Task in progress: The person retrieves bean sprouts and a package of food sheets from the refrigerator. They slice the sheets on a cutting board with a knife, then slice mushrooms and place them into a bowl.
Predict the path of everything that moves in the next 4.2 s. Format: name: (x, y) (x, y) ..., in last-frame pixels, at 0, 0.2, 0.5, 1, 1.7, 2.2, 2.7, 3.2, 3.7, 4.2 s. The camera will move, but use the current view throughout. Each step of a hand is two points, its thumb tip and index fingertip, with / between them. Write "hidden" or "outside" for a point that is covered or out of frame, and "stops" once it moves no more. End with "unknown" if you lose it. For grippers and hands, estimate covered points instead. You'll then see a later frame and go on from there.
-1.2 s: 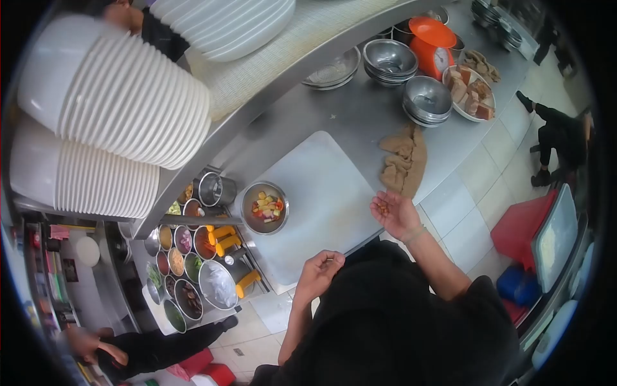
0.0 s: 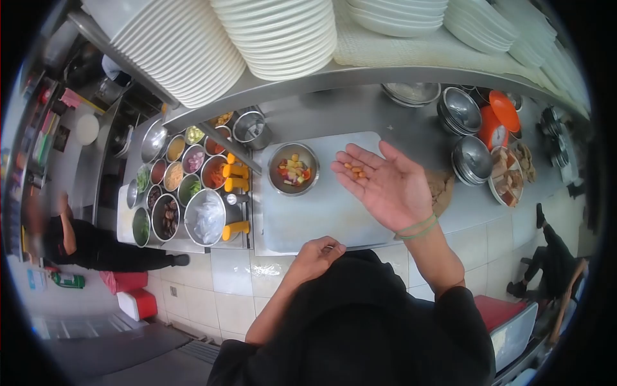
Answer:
handful of peanuts: (355, 171) (356, 171) (359, 173) (367, 183) (385, 195) hidden hidden hidden hidden hidden
left hand: (343, 247)/(341, 248) (346, 246)/(343, 247) (351, 248)/(347, 248) (352, 249)/(350, 251) (356, 259)/(353, 260) (352, 261)/(351, 262) (351, 256)/(352, 256) (346, 264)/(344, 263) (204, 338)/(265, 304) unknown
right hand: (387, 142)/(350, 149) (390, 138)/(350, 146) (394, 140)/(349, 149) (391, 148)/(356, 158) (415, 162)/(371, 167) unknown

